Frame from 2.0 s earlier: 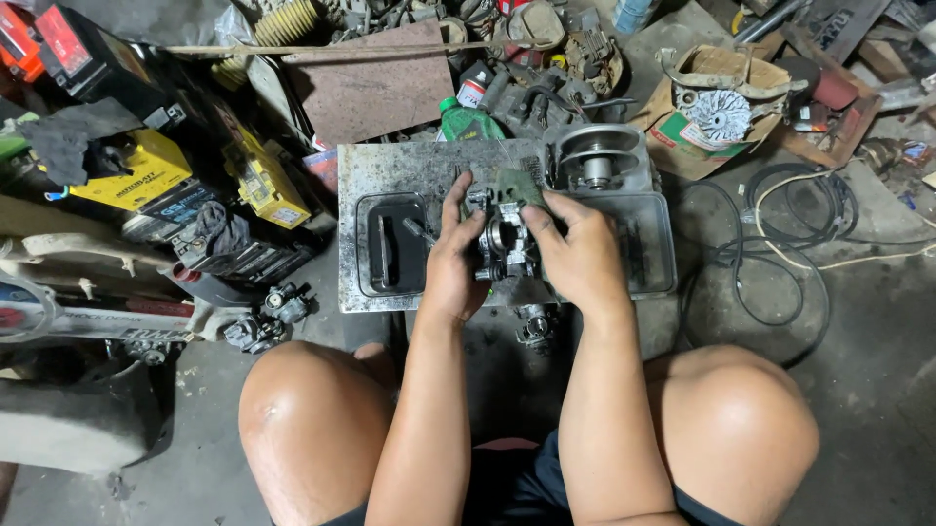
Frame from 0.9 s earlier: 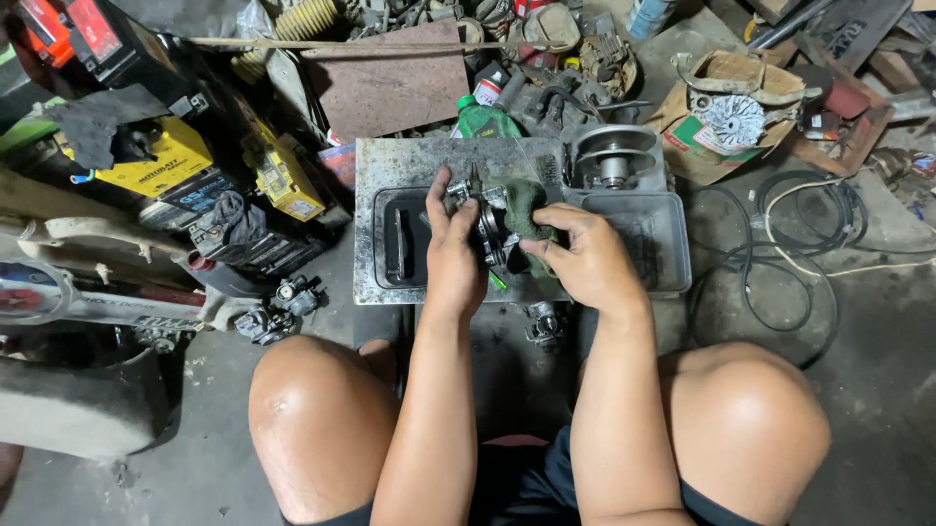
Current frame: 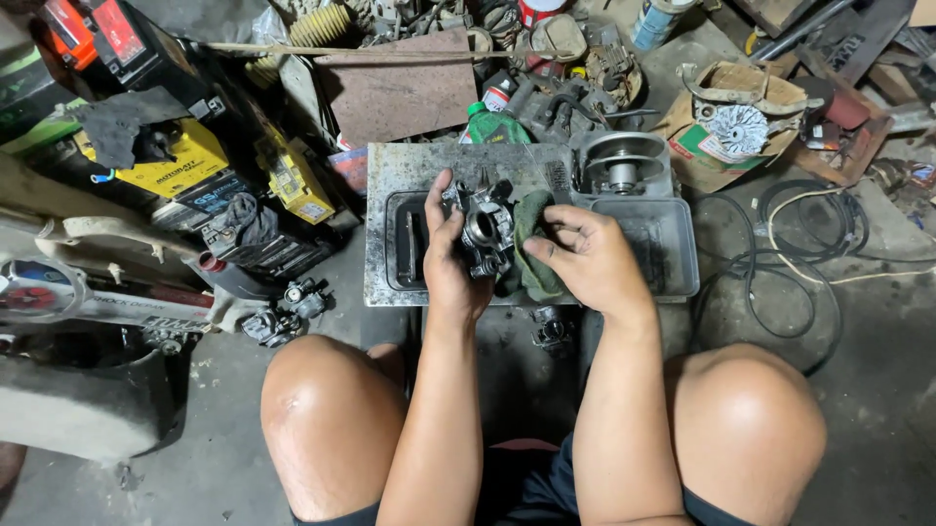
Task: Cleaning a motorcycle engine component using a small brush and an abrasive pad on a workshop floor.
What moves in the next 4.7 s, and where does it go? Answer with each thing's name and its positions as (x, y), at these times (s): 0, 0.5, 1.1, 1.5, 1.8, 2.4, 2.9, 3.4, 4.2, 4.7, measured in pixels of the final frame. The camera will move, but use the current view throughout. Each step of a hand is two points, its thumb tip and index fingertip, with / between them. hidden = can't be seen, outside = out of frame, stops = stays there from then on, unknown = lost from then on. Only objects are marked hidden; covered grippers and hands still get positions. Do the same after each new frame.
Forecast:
metal motorcycle engine component: (486, 229) (506, 238) (495, 234) (501, 240) (493, 247) (497, 256) (499, 265) (513, 214) (466, 223) (470, 227)
green abrasive pad: (532, 245) (550, 271) (535, 256) (547, 269) (534, 217) (531, 235) (533, 248) (553, 232) (535, 227) (505, 218)
left hand: (462, 213)/(444, 170) (482, 225)/(469, 175) (473, 224)/(463, 180) (472, 219)/(474, 187) (468, 210)/(482, 185) (474, 214)/(499, 196) (451, 193)/(499, 189) (480, 221)/(490, 202) (433, 213)/(445, 189) (450, 212)/(452, 191)
right hand: (528, 250)/(540, 221) (540, 228)/(554, 237) (512, 258)/(535, 220) (537, 230)/(546, 234) (541, 226)/(529, 206) (526, 238)/(538, 222) (522, 268)/(525, 230) (559, 201)/(562, 200) (554, 213)/(541, 204) (510, 257)/(509, 229)

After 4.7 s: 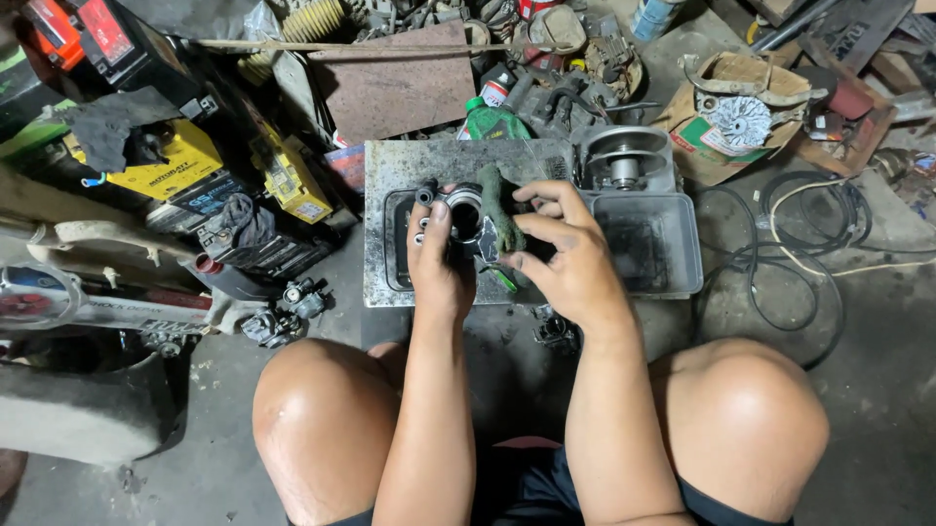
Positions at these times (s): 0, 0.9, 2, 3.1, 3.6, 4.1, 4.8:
metal motorcycle engine component: (465, 226) (464, 229) (507, 257) (505, 251) (484, 245) (474, 251) (469, 256)
green abrasive pad: (500, 216) (549, 219) (513, 218) (517, 223) (510, 248) (517, 247) (506, 263)
left hand: (444, 211)/(446, 189) (424, 222)/(433, 190) (517, 238)/(505, 229) (538, 275)/(486, 206) (442, 204)/(478, 210) (422, 192)/(469, 201) (435, 208)/(435, 222)
right hand: (506, 256)/(504, 228) (548, 224)/(554, 195) (524, 246)/(527, 224) (517, 259)/(521, 224) (501, 244)/(512, 222) (513, 251)/(519, 219) (512, 255)/(505, 235)

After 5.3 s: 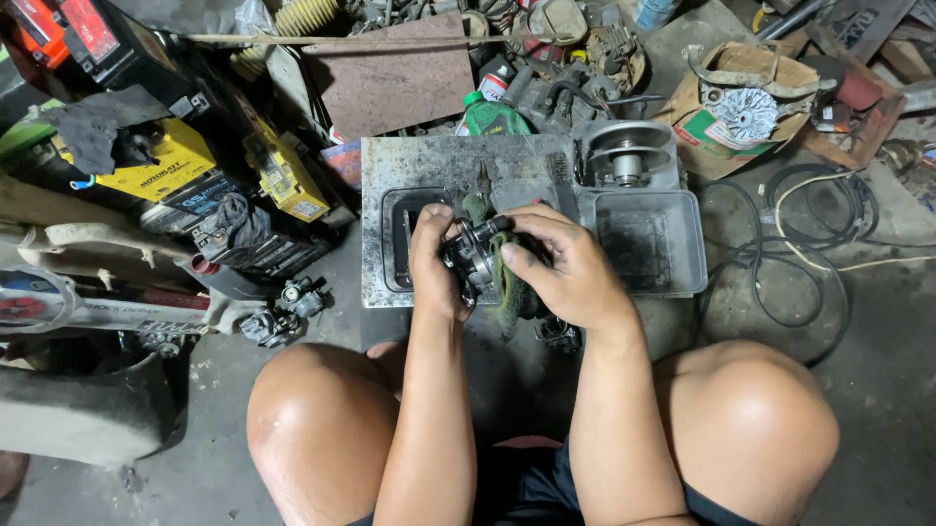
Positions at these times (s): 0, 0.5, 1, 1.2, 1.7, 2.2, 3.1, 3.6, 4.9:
metal motorcycle engine component: (474, 257) (467, 251) (465, 257) (475, 265) (478, 267) (492, 253) (493, 228) (483, 229) (500, 242)
green abrasive pad: (512, 281) (506, 263) (508, 276) (515, 277) (522, 267) (525, 236) (527, 243) (496, 229) (522, 245)
left hand: (441, 210)/(442, 217) (444, 199)/(454, 212) (445, 208)/(457, 221) (454, 210)/(463, 219) (450, 204)/(463, 220) (442, 191)/(464, 201) (478, 207)/(473, 176) (457, 200)/(459, 185) (477, 213)/(473, 184)
right hand: (499, 254)/(492, 232) (493, 290)/(497, 233) (496, 272)/(496, 238) (509, 264)/(510, 240) (509, 273)/(511, 240) (517, 265)/(514, 224) (525, 234)/(528, 206) (495, 253)/(484, 226) (522, 220)/(517, 207)

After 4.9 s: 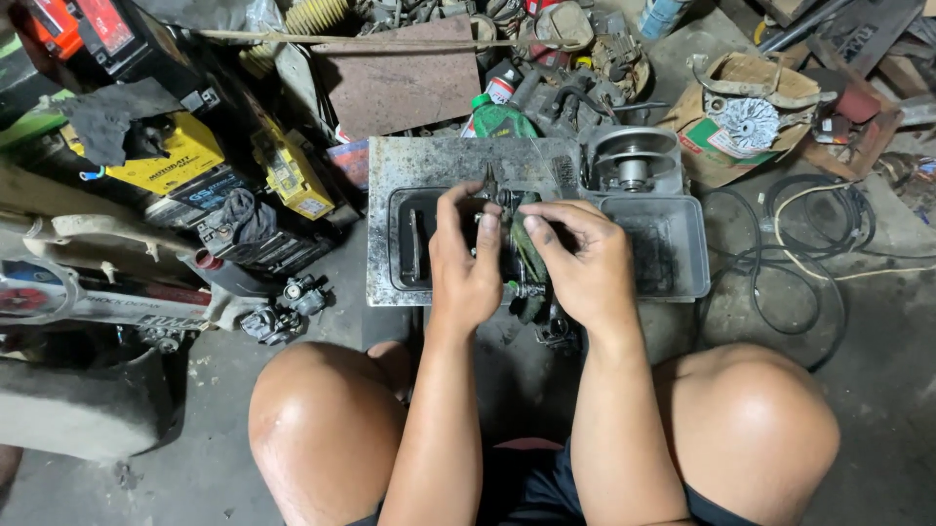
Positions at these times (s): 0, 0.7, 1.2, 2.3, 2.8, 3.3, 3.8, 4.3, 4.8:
metal motorcycle engine component: (507, 245) (506, 249) (501, 243) (492, 245) (488, 239) (484, 240) (475, 251) (484, 266) (502, 245)
green abrasive pad: (529, 248) (519, 242) (522, 238) (523, 249) (545, 258) (525, 254) (531, 274) (541, 272) (553, 267)
left hand: (486, 216)/(482, 187) (470, 218)/(474, 183) (467, 223)/(469, 192) (432, 224)/(454, 187) (403, 218)/(438, 183) (400, 220)/(437, 184) (394, 222)/(441, 189) (409, 217)/(472, 190) (419, 193)/(501, 194)
right hand: (530, 223)/(525, 211) (511, 230)/(513, 210) (515, 231)/(527, 212) (511, 271)/(517, 213) (525, 244)/(534, 225) (513, 269)/(518, 233) (532, 237)/(541, 218) (524, 255)/(522, 234) (541, 231)/(545, 220)

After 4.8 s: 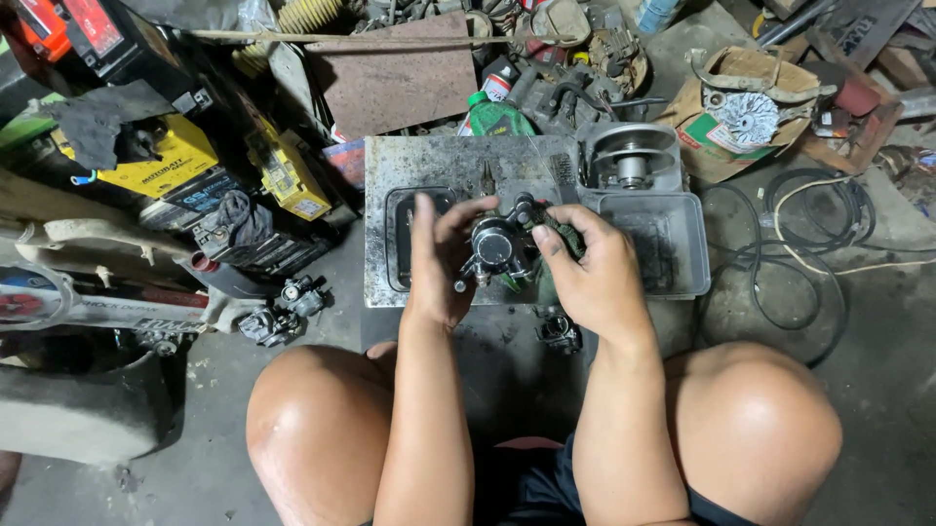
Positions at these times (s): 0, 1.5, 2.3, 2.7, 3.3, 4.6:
metal motorcycle engine component: (500, 244) (485, 232) (491, 245) (501, 247) (513, 223) (489, 255)
green abrasive pad: (551, 266) (527, 249) (552, 240) (548, 230) (546, 254) (524, 264)
left hand: (416, 191)/(499, 192) (463, 269)/(452, 185) (452, 269)/(471, 177) (508, 287)/(481, 180) (509, 228)/(483, 180) (442, 199)/(462, 205)
right hand: (539, 230)/(543, 219) (532, 222)/(535, 204) (538, 226)/(541, 205) (539, 235)/(544, 214) (566, 210)/(569, 198) (527, 265)/(523, 236)

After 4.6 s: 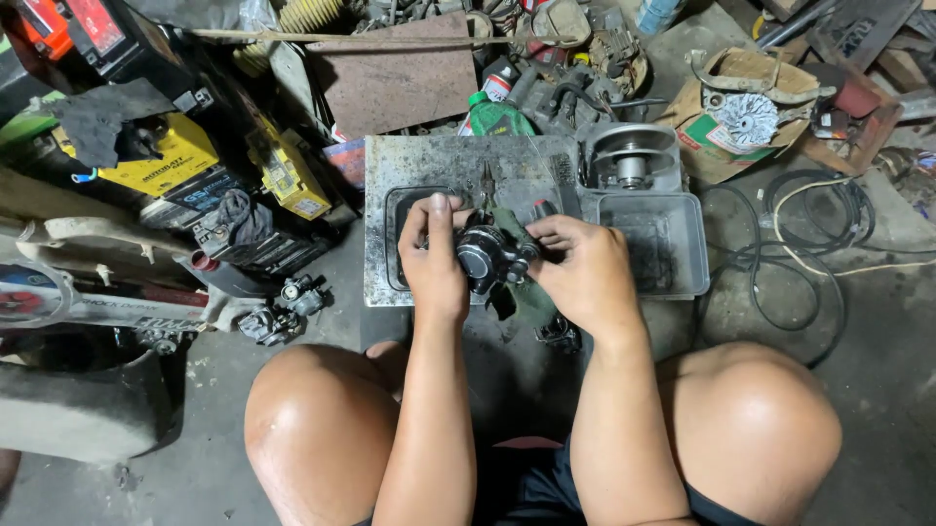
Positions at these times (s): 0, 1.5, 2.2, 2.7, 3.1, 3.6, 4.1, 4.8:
metal motorcycle engine component: (488, 254) (484, 255) (473, 262) (472, 267) (461, 263) (456, 270) (451, 277) (478, 262)
green abrasive pad: (524, 263) (513, 227) (502, 227) (503, 234) (521, 240) (501, 246) (498, 263) (555, 219)
left hand: (441, 198)/(462, 205) (404, 219)/(428, 203) (386, 232)/(405, 215) (387, 232)/(409, 213) (369, 233)/(396, 211) (367, 236)/(400, 207) (373, 238)/(405, 209) (409, 213)/(422, 204)
right hand: (527, 264)/(523, 235) (506, 227)/(519, 231) (505, 246)/(503, 222) (493, 247)/(512, 238) (522, 234)/(506, 243) (484, 265)/(487, 226) (472, 274)/(474, 242) (572, 215)/(571, 206)

